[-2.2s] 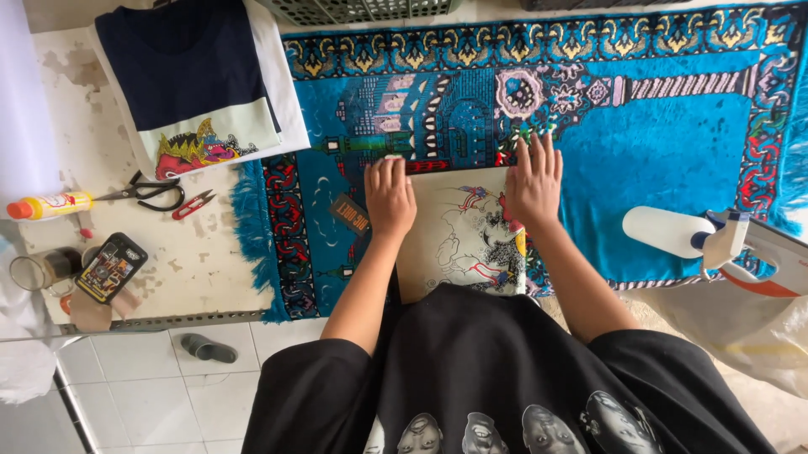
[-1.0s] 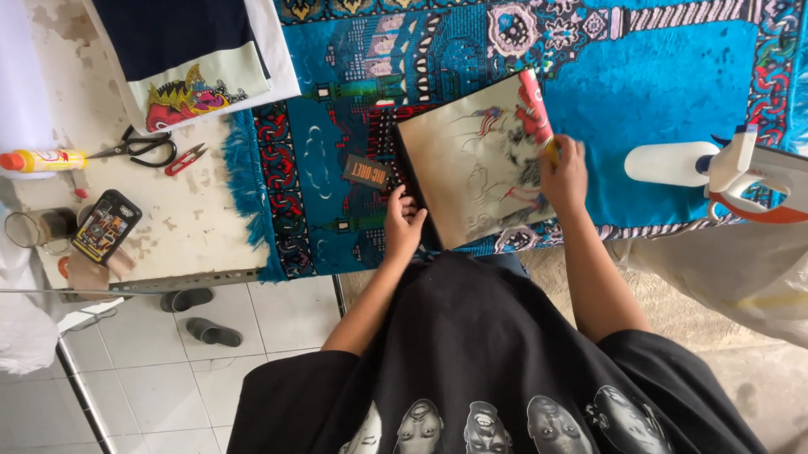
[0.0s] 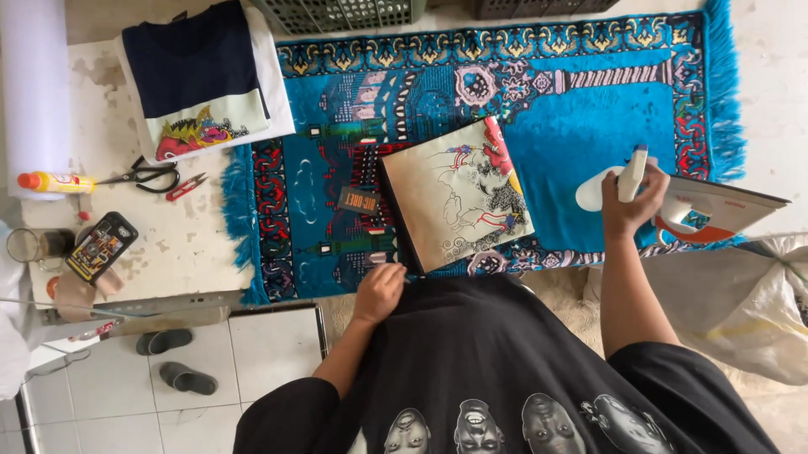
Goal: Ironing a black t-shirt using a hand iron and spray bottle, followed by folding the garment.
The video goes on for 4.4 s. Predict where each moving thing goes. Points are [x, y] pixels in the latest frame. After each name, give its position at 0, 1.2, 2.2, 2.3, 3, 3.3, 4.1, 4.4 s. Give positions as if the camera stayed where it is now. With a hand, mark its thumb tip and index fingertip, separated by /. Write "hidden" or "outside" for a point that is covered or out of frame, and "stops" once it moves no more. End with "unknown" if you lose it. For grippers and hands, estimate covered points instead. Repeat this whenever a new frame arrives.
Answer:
white spray bottle: [612, 187] [460, 296] [462, 309] [470, 313] [462, 286] [479, 268] [594, 195] [601, 187]
left hand: [402, 275]/[405, 268] [344, 306]/[342, 309] [288, 262]/[309, 276] [289, 260]/[310, 277] [284, 256]/[308, 275] [282, 259]/[307, 277] [352, 266]/[354, 260] [417, 266]/[412, 259]
right hand: [609, 171]/[644, 170] [446, 288]/[449, 275] [446, 315]/[448, 303] [450, 314]/[454, 300] [445, 277]/[450, 265] [470, 249]/[483, 241] [597, 179]/[634, 169] [572, 214]/[642, 173]

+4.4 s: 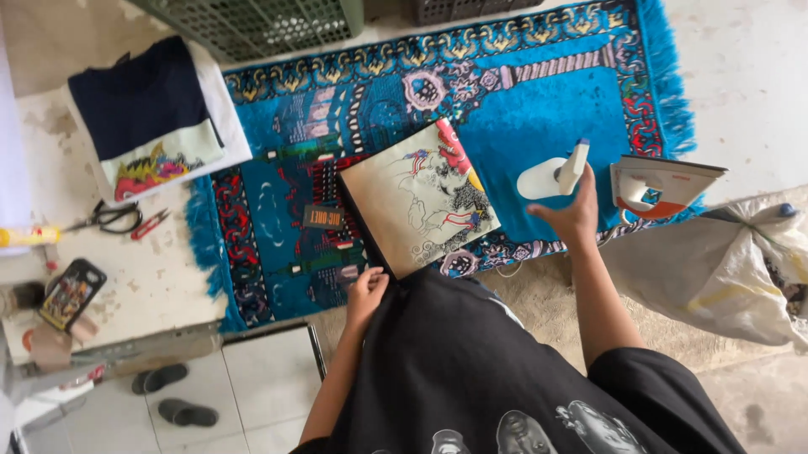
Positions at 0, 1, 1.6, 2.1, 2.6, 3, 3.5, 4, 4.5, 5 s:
white and orange iron: [659, 187] [554, 294] [396, 261] [356, 188] [414, 238] [401, 258] [360, 166] [443, 208] [385, 234] [351, 201]
left hand: [386, 276]/[382, 269] [390, 287]/[388, 284] [301, 330]/[305, 328] [288, 356]/[293, 356] [270, 340]/[277, 340] [294, 339]/[299, 339] [287, 376]/[292, 375] [309, 383]/[310, 386] [309, 357]/[313, 360] [313, 388]/[315, 391]
right hand: [524, 207]/[585, 160] [554, 296]/[568, 293] [386, 265]/[400, 249] [338, 173]/[357, 168] [399, 231]/[417, 218] [387, 258]/[400, 243] [340, 143]/[359, 141] [441, 200]/[456, 192] [371, 231]/[385, 222] [333, 194]/[348, 179]

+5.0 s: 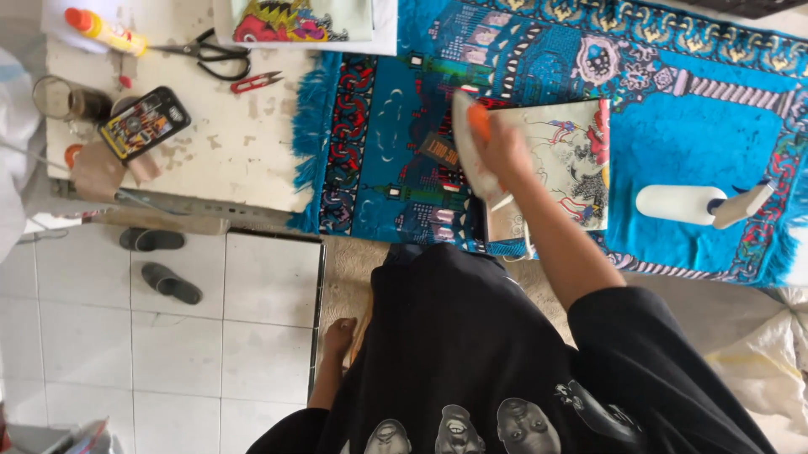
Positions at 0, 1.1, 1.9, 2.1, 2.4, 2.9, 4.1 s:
white and orange iron: [480, 148] [513, 232] [601, 232] [555, 239] [504, 250] [597, 230] [597, 174]
left hand: [354, 312]/[350, 314] [353, 272]/[347, 275] [363, 271]/[356, 275] [364, 271]/[357, 275] [363, 268]/[356, 268] [364, 260]/[359, 260] [376, 273]/[371, 274]
right hand: [472, 133]/[490, 124] [508, 243]/[525, 227] [604, 221]/[615, 224] [552, 238]/[569, 231] [491, 257]/[507, 242] [595, 224]/[614, 224] [594, 160]/[611, 169]

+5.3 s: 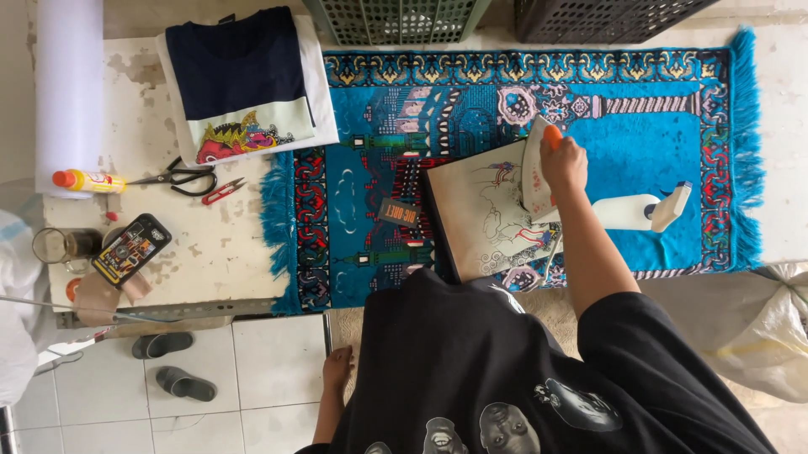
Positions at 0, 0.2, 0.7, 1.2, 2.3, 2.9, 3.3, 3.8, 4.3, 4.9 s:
white and orange iron: [543, 168] [517, 177] [457, 233] [452, 204] [549, 261] [505, 222] [563, 229] [552, 163] [583, 274] [635, 263]
left hand: [351, 343]/[354, 349] [353, 344]/[357, 351] [352, 341]/[354, 348] [345, 340]/[343, 343] [367, 328]/[366, 328] [374, 343]/[373, 342] [381, 340]/[381, 342] [384, 344]/[385, 341] [385, 331]/[380, 335] [389, 318]/[381, 319]
right hand: [546, 137]/[558, 153] [512, 150]/[527, 163] [443, 228]/[458, 227] [443, 197]/[460, 192] [545, 256]/[561, 251] [499, 217]/[511, 220] [567, 216]/[575, 226] [558, 129]/[566, 142] [585, 263]/[597, 265] [652, 233]/[662, 248]

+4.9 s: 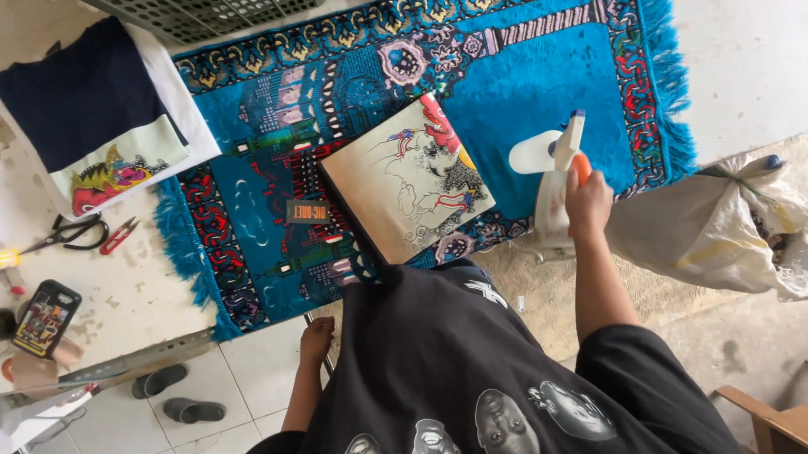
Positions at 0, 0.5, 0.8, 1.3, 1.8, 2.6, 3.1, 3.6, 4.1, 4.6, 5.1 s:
white and orange iron: [562, 202] [631, 193] [595, 289] [420, 233] [473, 199] [387, 158] [384, 272] [454, 232] [456, 161] [378, 167] [433, 127]
left hand: [333, 316]/[330, 317] [350, 347]/[347, 343] [332, 306]/[333, 306] [385, 276]/[386, 258] [374, 293]/[380, 265] [313, 316]/[302, 296] [303, 301]/[297, 285] [350, 279]/[348, 272] [368, 281]/[372, 263] [357, 288]/[352, 272] [343, 308]/[336, 295]
right hand: [571, 167]/[586, 179] [651, 163]/[662, 178] [599, 260]/[613, 279] [420, 253]/[428, 230] [465, 194]/[480, 185] [372, 135]/[393, 133] [384, 288]/[392, 266] [450, 226]/[466, 220] [451, 142]/[467, 143] [362, 159]/[379, 152] [422, 95]/[437, 106]

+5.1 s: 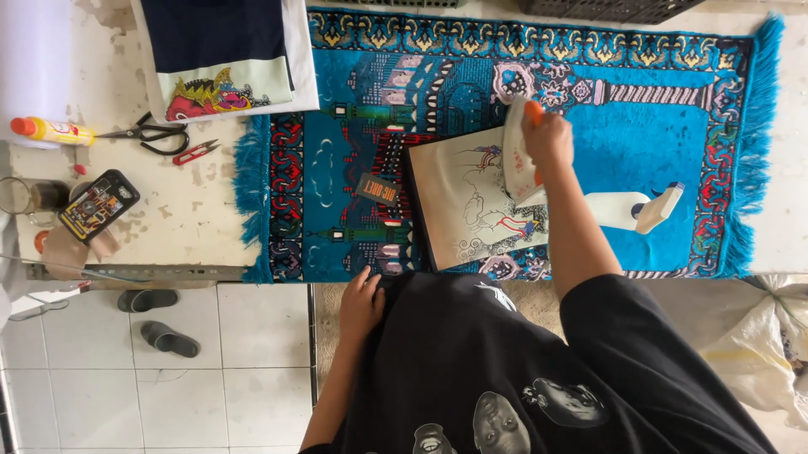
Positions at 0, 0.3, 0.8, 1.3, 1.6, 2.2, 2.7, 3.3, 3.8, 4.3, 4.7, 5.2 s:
white and orange iron: [524, 149] [436, 169] [466, 250] [535, 245] [468, 258] [412, 164] [485, 295] [536, 212] [496, 163] [553, 195] [607, 304] [699, 230]
left hand: [382, 288]/[379, 274] [382, 287]/[381, 273] [386, 269]/[392, 263] [437, 257]/[423, 256] [420, 274]/[411, 269] [340, 293]/[344, 293] [373, 263]/[373, 261] [433, 246]/[416, 205] [434, 252]/[423, 211] [432, 238]/[407, 217] [439, 228]/[409, 221] [440, 227]/[426, 227]
right hand: [527, 115]/[534, 130] [426, 152]/[443, 149] [454, 259]/[471, 242] [530, 242]/[547, 240] [457, 267]/[471, 255] [400, 142]/[419, 142] [475, 308]/[487, 291] [529, 202]/[547, 202] [485, 147]/[505, 147] [544, 177]/[566, 185] [604, 302]/[623, 297] [699, 238]/[726, 239]

